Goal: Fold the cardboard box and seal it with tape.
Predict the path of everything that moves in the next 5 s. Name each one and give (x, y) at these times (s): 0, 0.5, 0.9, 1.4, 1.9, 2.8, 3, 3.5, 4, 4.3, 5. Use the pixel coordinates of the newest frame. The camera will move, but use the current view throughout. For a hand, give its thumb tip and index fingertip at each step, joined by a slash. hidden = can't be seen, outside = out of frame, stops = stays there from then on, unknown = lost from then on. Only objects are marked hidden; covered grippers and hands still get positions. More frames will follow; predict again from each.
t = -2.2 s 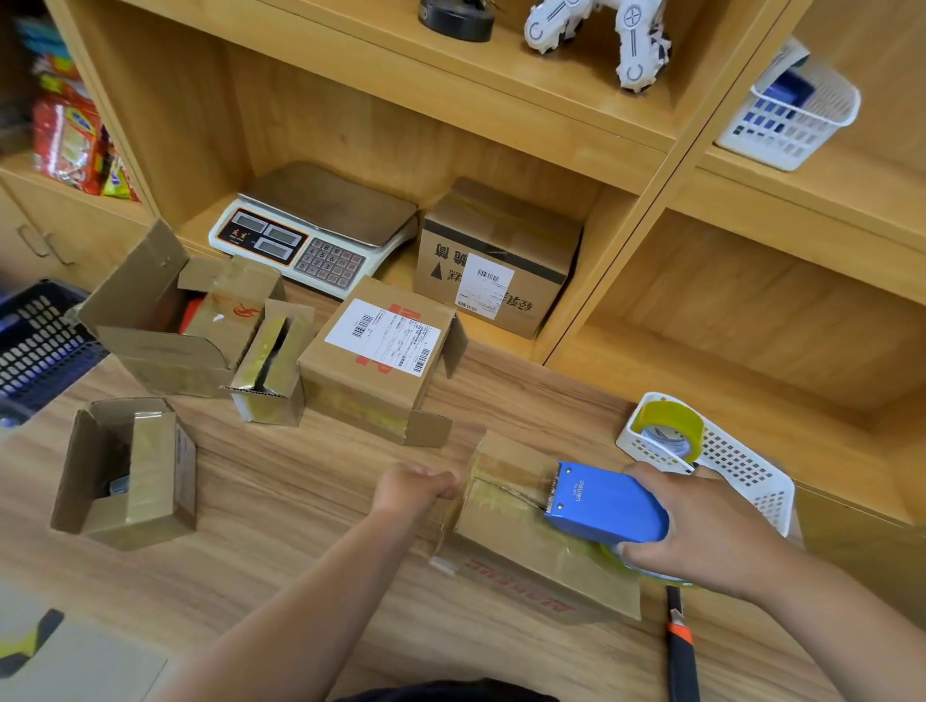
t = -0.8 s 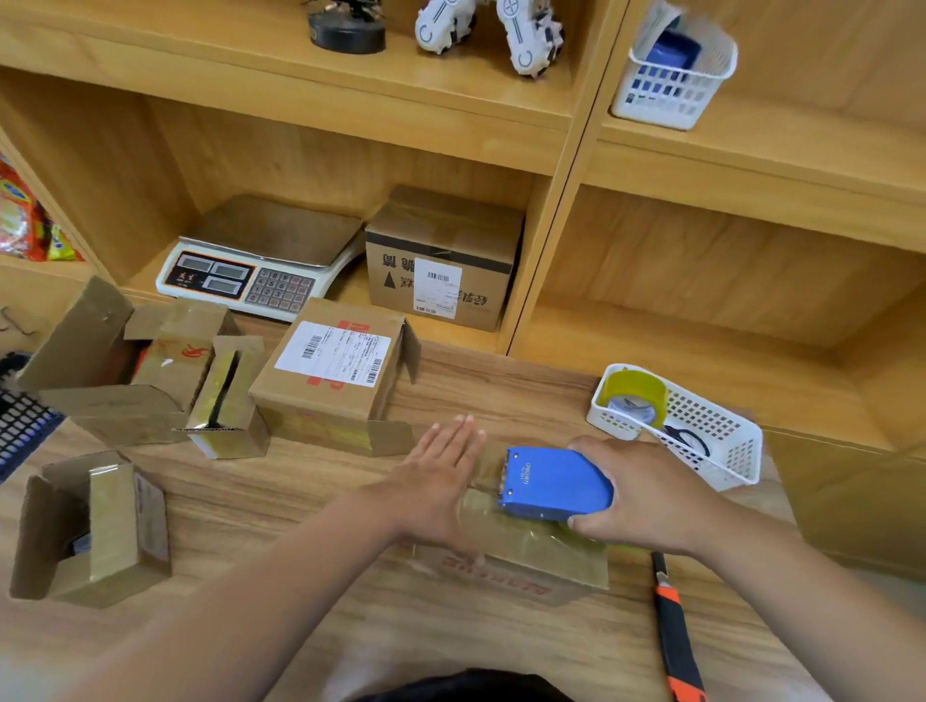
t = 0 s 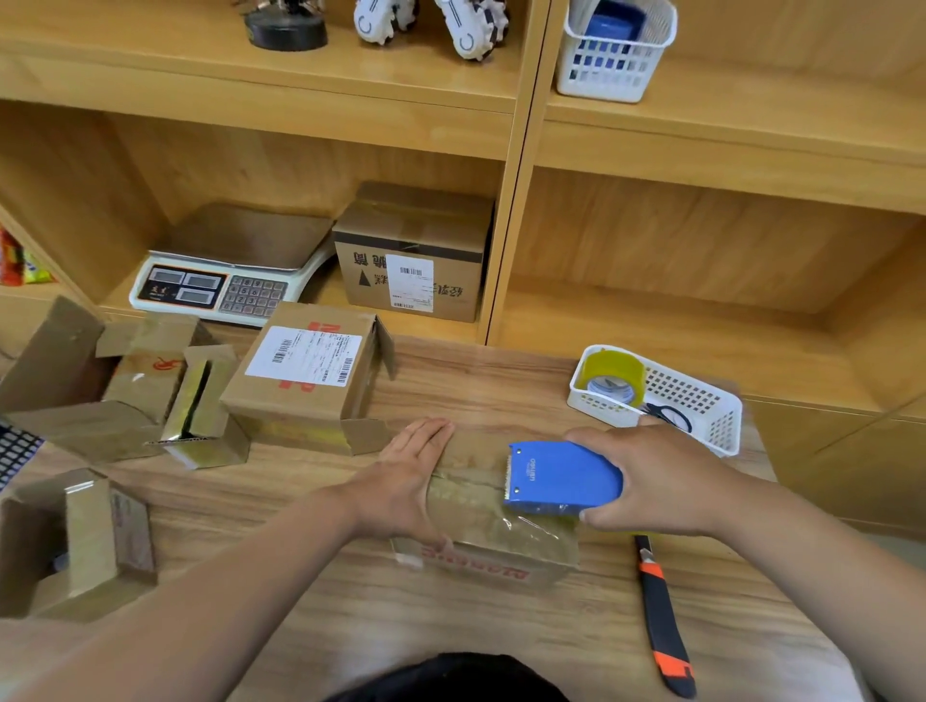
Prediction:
taped cardboard box with red print: (485, 510) (494, 505) (496, 504) (502, 505) (487, 497) (520, 534) (476, 547) (402, 542) (407, 541) (411, 535) (422, 525)
blue tape dispenser: (564, 478) (693, 506) (679, 513) (633, 519) (628, 518) (621, 491) (547, 504) (405, 487) (407, 481) (417, 481) (624, 535)
left hand: (456, 546)/(449, 413) (456, 548)/(453, 414) (456, 550)/(453, 415) (458, 549)/(452, 413) (560, 577)/(564, 447) (520, 580)/(523, 411) (456, 597)/(463, 428) (384, 533)/(356, 404) (381, 528)/(365, 406) (382, 529)/(368, 406) (384, 532)/(382, 413)
right hand: (581, 516)/(558, 443) (697, 548)/(671, 475) (685, 552)/(657, 481) (649, 551)/(626, 492) (642, 552)/(623, 492) (630, 545)/(601, 443) (556, 555)/(529, 453) (410, 514)/(389, 418) (407, 508)/(389, 417) (421, 520)/(398, 419) (630, 575)/(599, 481)

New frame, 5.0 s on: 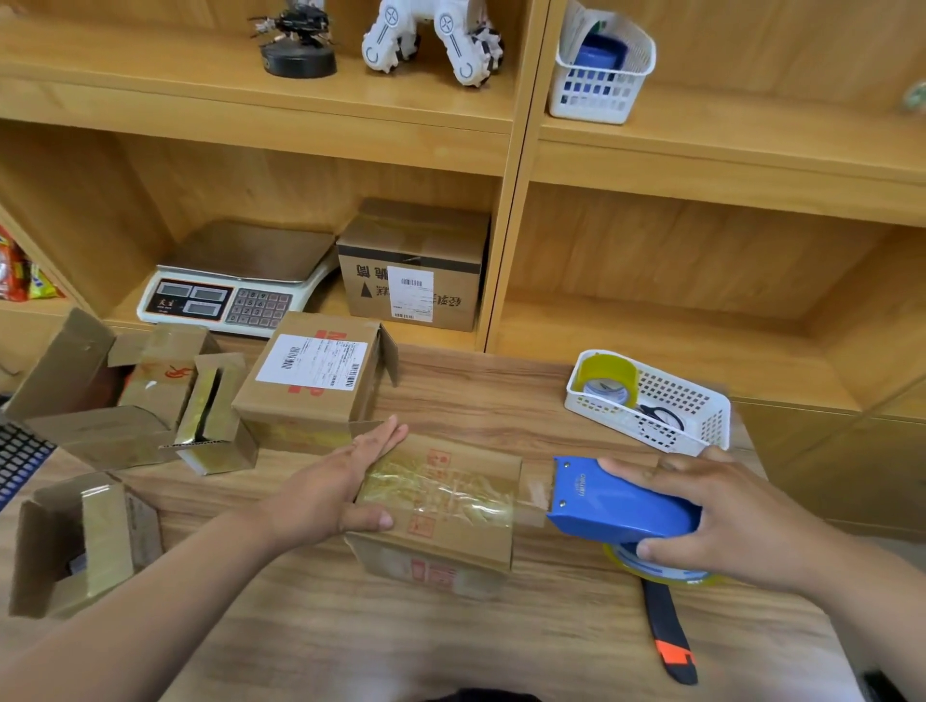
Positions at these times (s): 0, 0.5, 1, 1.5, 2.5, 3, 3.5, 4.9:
taped cardboard box with red print: (434, 514) (438, 513) (456, 520) (477, 525) (417, 554) (436, 561) (449, 549) (467, 533)
blue tape dispenser: (624, 510) (615, 523) (588, 531) (629, 535) (401, 496) (405, 505) (510, 508) (623, 542)
left hand: (397, 522)/(394, 409) (401, 523)/(397, 412) (476, 575)/(501, 444) (528, 579)/(569, 453) (396, 554)/(373, 415) (409, 560)/(376, 433) (413, 561)/(396, 437) (423, 558)/(410, 443)
right hand: (630, 546)/(599, 461) (622, 562)/(594, 475) (588, 569)/(570, 491) (623, 570)/(611, 487) (402, 517)/(388, 434) (406, 525)/(388, 448) (517, 546)/(476, 462) (625, 567)/(603, 495)

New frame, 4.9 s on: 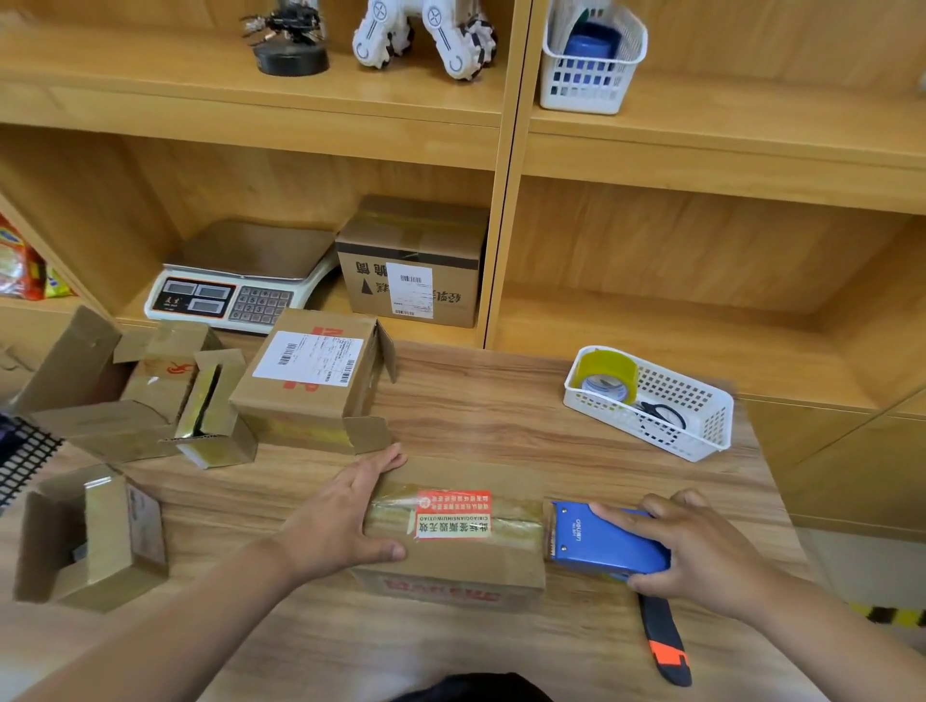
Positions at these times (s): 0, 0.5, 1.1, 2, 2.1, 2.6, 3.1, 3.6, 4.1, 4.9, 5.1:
taped cardboard box with red print: (453, 530) (372, 510) (414, 524) (392, 541) (394, 540) (407, 522) (420, 526) stops
blue tape dispenser: (609, 541) (487, 498) (469, 490) (383, 474) (386, 472) (519, 488) (669, 540) (630, 561) (625, 561) (607, 561) (597, 553)
left hand: (408, 553)/(398, 439) (314, 535)/(300, 441) (370, 545)/(359, 440) (384, 532)/(356, 394) (386, 529)/(358, 392) (389, 522)/(406, 429) (398, 527)/(414, 428) (404, 531)/(418, 427) (551, 511)/(553, 478) (544, 500)/(544, 498) (533, 510)/(526, 506)
right hand: (611, 567)/(589, 493) (493, 539)/(475, 457) (478, 529)/(449, 454) (400, 495)/(361, 421) (404, 496)/(363, 417) (539, 532)/(495, 440) (684, 606)/(622, 490) (634, 597)/(608, 513) (635, 587)/(592, 510) (621, 597)/(585, 514) (604, 576)/(577, 494)

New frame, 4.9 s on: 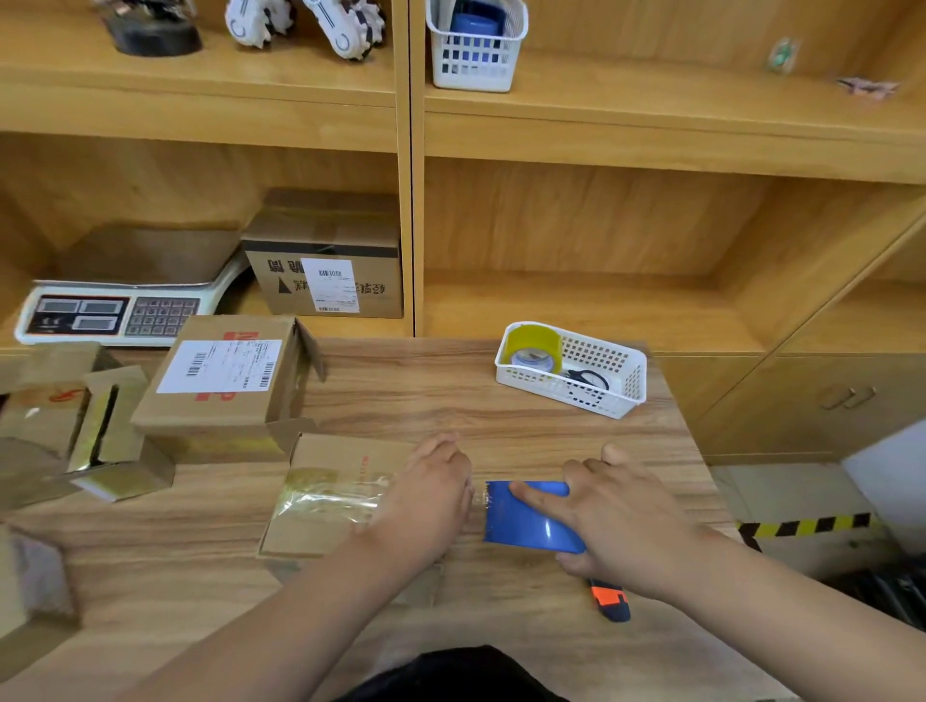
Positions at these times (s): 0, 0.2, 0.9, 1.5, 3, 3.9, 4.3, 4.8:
taped cardboard box with red print: (354, 514) (354, 514) (373, 499) (359, 506) (360, 506) (363, 488) (368, 496) (374, 505)
blue tape dispenser: (535, 517) (524, 512) (509, 479) (537, 469) (641, 470) stops
left hand: (473, 471)/(474, 469) (466, 483)/(459, 480) (451, 503)/(464, 487) (453, 455)/(452, 457) (439, 461)/(455, 457) (424, 497)/(388, 417) (426, 497)/(390, 417) (413, 502)/(391, 413)
right hand: (551, 548)/(512, 477) (534, 531)/(503, 460) (518, 488)/(491, 434) (549, 485)/(534, 440) (466, 451)/(478, 472) (452, 464)/(452, 487) (447, 483)/(453, 460) (402, 483)/(420, 408)

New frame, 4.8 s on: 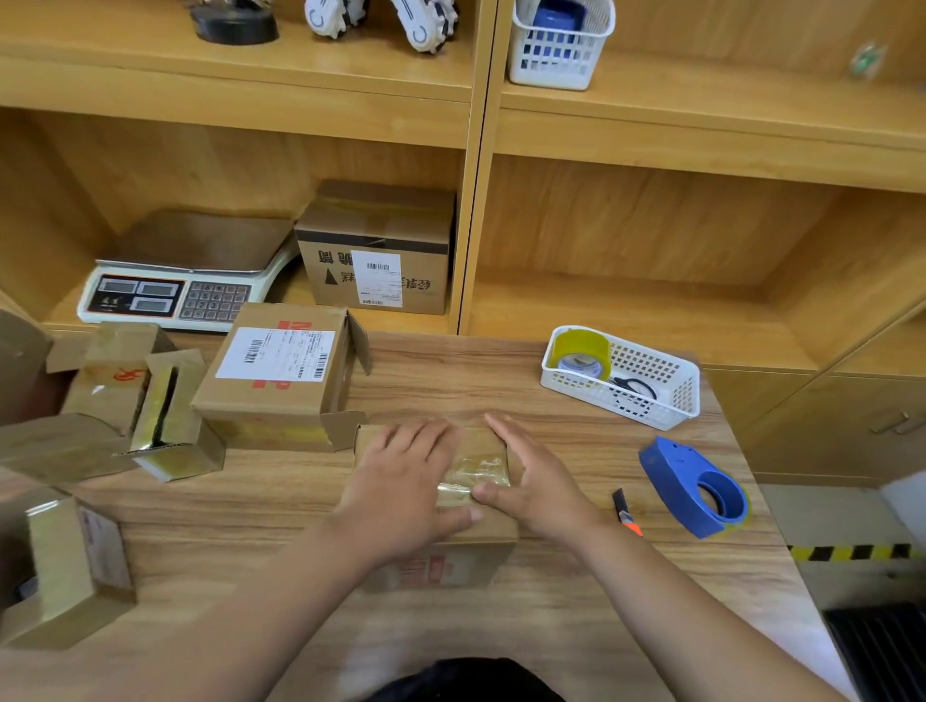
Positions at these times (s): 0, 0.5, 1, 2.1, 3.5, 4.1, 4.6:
taped cardboard box with red print: (438, 507) (434, 503) (437, 503) (425, 500) (418, 503) stops
left hand: (482, 507)/(456, 413) (462, 478)/(432, 409) (461, 448)/(431, 410) (404, 497)/(393, 406) (386, 479)/(376, 405) (379, 445)/(375, 413) (365, 429)/(379, 422)
right hand: (466, 485)/(483, 411) (471, 440)/(477, 423) (453, 469)/(478, 422) (430, 468)/(454, 420) (403, 440)/(421, 415) (359, 464)/(408, 425) (401, 430)/(413, 421)

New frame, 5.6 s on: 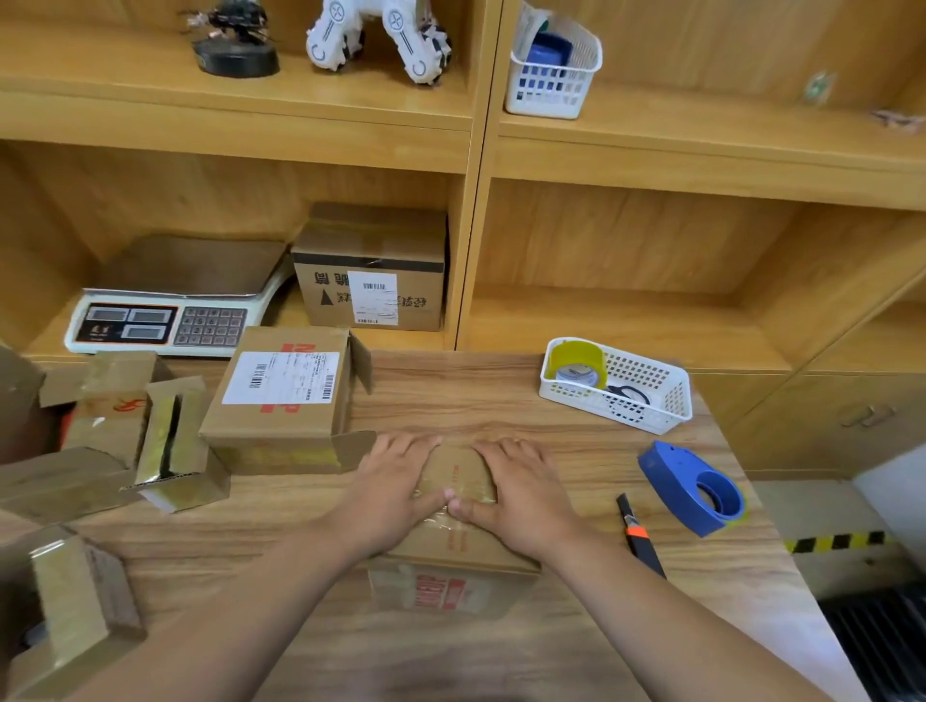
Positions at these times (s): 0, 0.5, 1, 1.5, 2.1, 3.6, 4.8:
taped cardboard box with red print: (453, 528) (457, 532) (462, 528) (461, 529) (452, 497) (452, 488) (505, 483)
left hand: (453, 482)/(441, 423) (455, 488)/(444, 428) (457, 475)/(447, 424) (457, 476)/(447, 426) (464, 496)/(408, 419) (426, 421)/(426, 412) (469, 453)/(478, 409)
right hand: (447, 503)/(468, 447) (481, 528)/(492, 440) (496, 486)/(490, 451) (507, 502)/(496, 444) (479, 504)/(512, 484) (425, 413)/(451, 414) (537, 440)/(536, 417)

